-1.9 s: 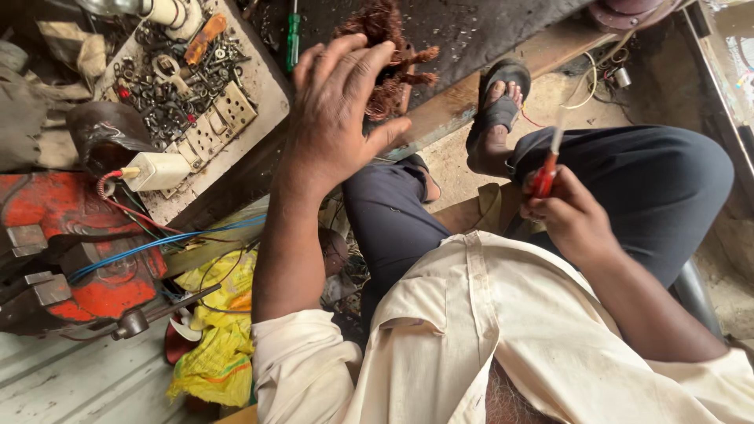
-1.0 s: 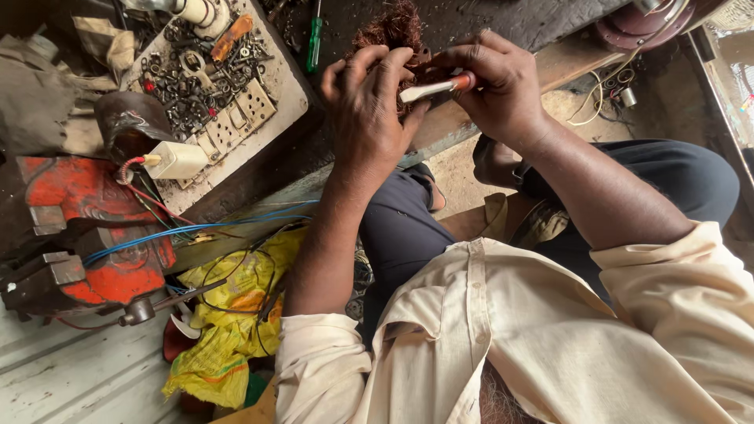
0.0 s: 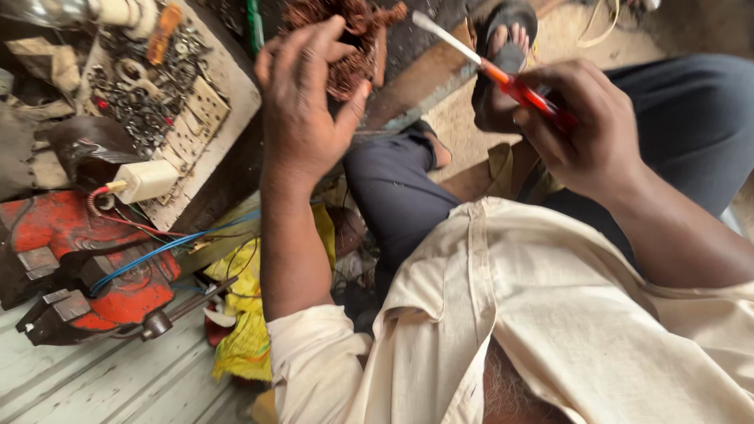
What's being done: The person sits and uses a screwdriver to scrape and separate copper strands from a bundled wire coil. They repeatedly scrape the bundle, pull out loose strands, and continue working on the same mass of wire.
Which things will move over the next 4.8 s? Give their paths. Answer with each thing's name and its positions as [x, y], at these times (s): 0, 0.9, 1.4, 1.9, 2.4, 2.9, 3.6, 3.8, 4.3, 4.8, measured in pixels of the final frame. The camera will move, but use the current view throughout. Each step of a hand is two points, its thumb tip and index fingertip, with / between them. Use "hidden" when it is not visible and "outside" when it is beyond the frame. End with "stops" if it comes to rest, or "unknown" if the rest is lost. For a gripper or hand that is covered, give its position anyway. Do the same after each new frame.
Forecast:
red-handled flat screwdriver: [497, 74] [453, 93] [460, 104] [450, 97] [439, 95] [432, 98] [422, 93] [430, 98] [423, 107] [419, 97]
copper wire coil on a metal core: [345, 41] [350, 57] [351, 57] [353, 58] [354, 59] [352, 61] [345, 60] [342, 59] [341, 62] [351, 69]
left hand: [367, 82]/[335, 18] [352, 77]/[337, 36] [356, 73]/[338, 38] [356, 74]/[339, 39] [354, 74]/[339, 38] [352, 76]/[337, 30] unknown
right hand: [514, 111]/[521, 80] [489, 121]/[480, 104] [491, 131]/[488, 112] [495, 133]/[469, 112] [492, 148]/[449, 119] [461, 133]/[432, 109] [457, 131]/[442, 110] [458, 131]/[457, 98] [453, 138]/[441, 105] [435, 121]/[428, 88]

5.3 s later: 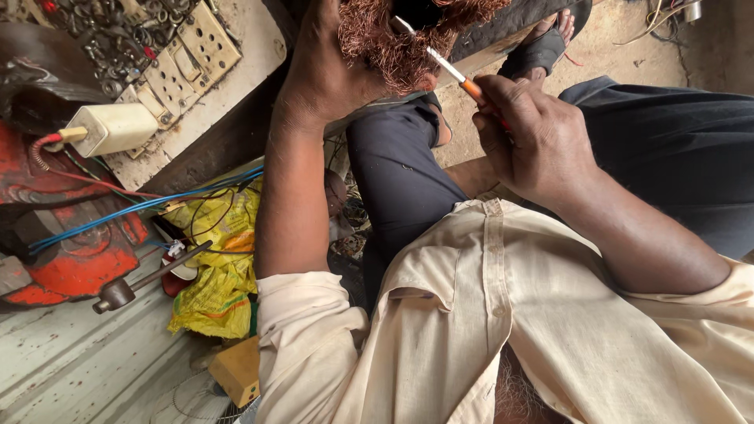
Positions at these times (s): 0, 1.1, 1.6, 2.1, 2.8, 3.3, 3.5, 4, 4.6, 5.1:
red-handled flat screwdriver: [469, 87] [710, 83] [543, 57] hidden hidden hidden hidden hidden outside outside
copper wire coil on a metal core: [403, 29] [409, 18] [388, 21] outside [392, 3] [391, 11] [392, 33] [387, 44] outside outside
left hand: [410, 81]/outside [414, 85]/outside [411, 93]/outside [444, 59]/[398, 4] [414, 53]/[390, 35] [409, 59]/[382, 47] [408, 61]/[386, 39] [408, 61]/[383, 27] [419, 50]/[373, 5] [419, 49]/outside
right hand: [479, 117]/[484, 81] [652, 40]/[650, 42] [553, 83]/[563, 45] unknown

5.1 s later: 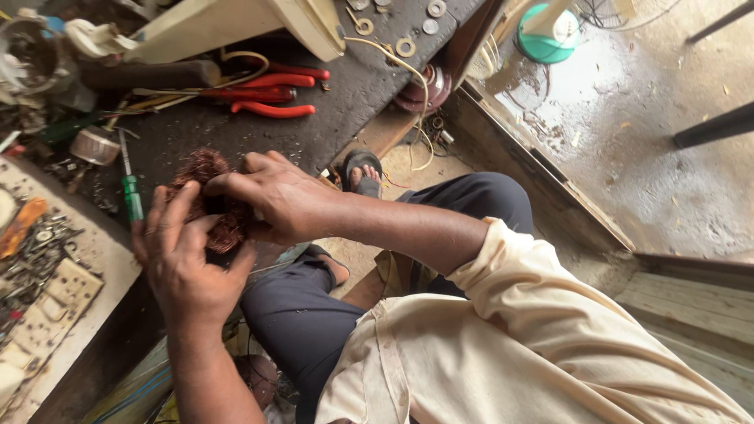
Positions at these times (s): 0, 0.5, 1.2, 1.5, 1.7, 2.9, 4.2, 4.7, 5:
red-handled flat screwdriver: [214, 93] [214, 93] [214, 93] [214, 93] [214, 93] [214, 93] [214, 93] [277, 133] [314, 157]
copper wire coil on a metal core: [214, 198] [208, 198] [207, 209] [214, 208] [214, 211] [206, 207] [202, 219] stops
left hand: [251, 238]/[221, 218] [239, 236]/[213, 231] [246, 244]/[218, 242] [249, 244]/[221, 246] [258, 245]/[223, 245] [238, 230]/[224, 242] [216, 247]/[205, 238] stops
right hand: [248, 234]/[207, 187] [242, 229]/[205, 190] [245, 233]/[202, 218] [234, 229]/[214, 215] [230, 231]/[209, 216] [243, 227]/[220, 218] [255, 203]/[238, 183] [271, 141]/[249, 118] unknown

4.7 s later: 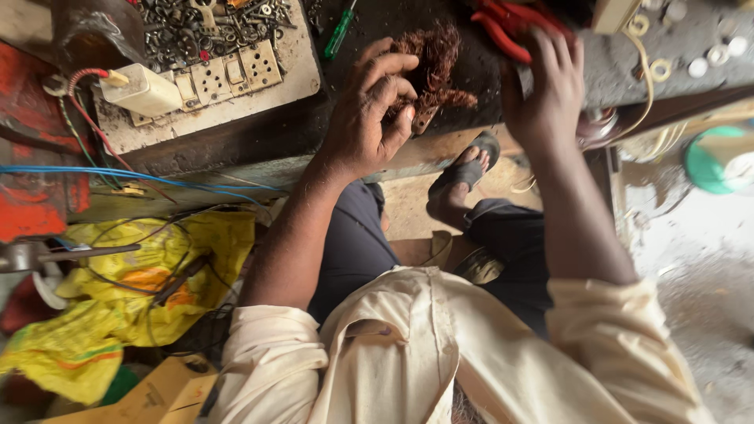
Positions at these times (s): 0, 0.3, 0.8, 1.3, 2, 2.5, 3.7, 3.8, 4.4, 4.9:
red-handled flat screwdriver: [502, 62] [515, 105] [536, 178] [496, 165] [487, 164] [478, 165] [508, 161] [506, 161] [492, 152] [481, 153]
copper wire coil on a metal core: [429, 75] [434, 76] [439, 82] [448, 90] [452, 92] [449, 90] [454, 95] [455, 95] [450, 94] [444, 93]
left hand: [410, 108]/[408, 99] [413, 108]/[412, 96] [421, 107]/[421, 95] [430, 109]/[432, 96] [432, 109]/[435, 93] [432, 105]/[433, 89] [438, 106]/[441, 91] [438, 107]/[441, 92] [436, 105]/[438, 88] [438, 101]/[441, 82]

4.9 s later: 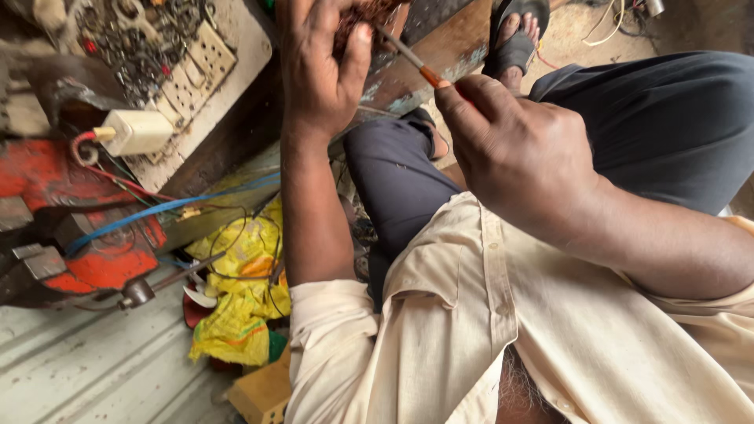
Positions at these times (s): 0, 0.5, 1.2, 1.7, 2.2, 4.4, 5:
red-handled flat screwdriver: [430, 77] [438, 81] [457, 88] [424, 41] [442, 44] [431, 72] [425, 71]
copper wire coil on a metal core: [370, 12] [379, 13] [377, 17] [374, 20] hidden [363, 29] [361, 3]
left hand: [366, 27]/outside [368, 33]/outside [376, 56]/[360, 11] [376, 50]/[366, 9] unknown
right hand: [459, 126]/[445, 85] [461, 123]/[447, 88] [481, 132]/[474, 92] [472, 81]/[473, 61] [486, 60]/[480, 69] [458, 119]/[435, 72] [448, 116]/[425, 68]

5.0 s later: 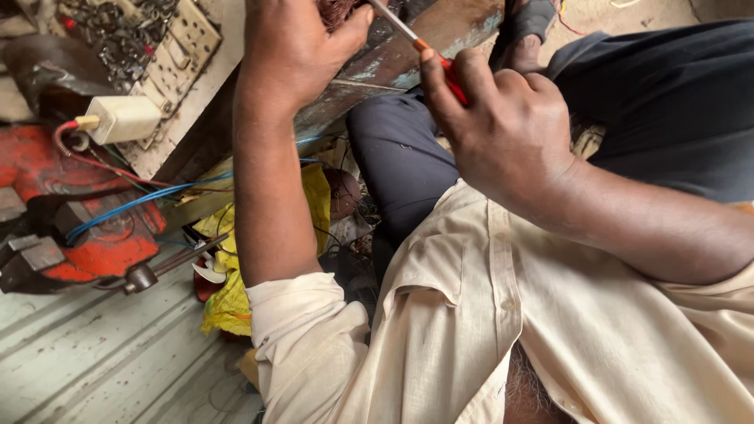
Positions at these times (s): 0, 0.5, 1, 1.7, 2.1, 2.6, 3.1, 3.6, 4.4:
red-handled flat screwdriver: [423, 48] [397, 64] [390, 70] [406, 41] [406, 44] outside outside outside outside
right hand: [448, 99]/[422, 45] [421, 89]/[394, 68] [412, 95]/[391, 67] [422, 68]/[412, 25] [427, 75]/[416, 38] [507, 4]/outside [484, 21]/outside [501, 34]/outside outside

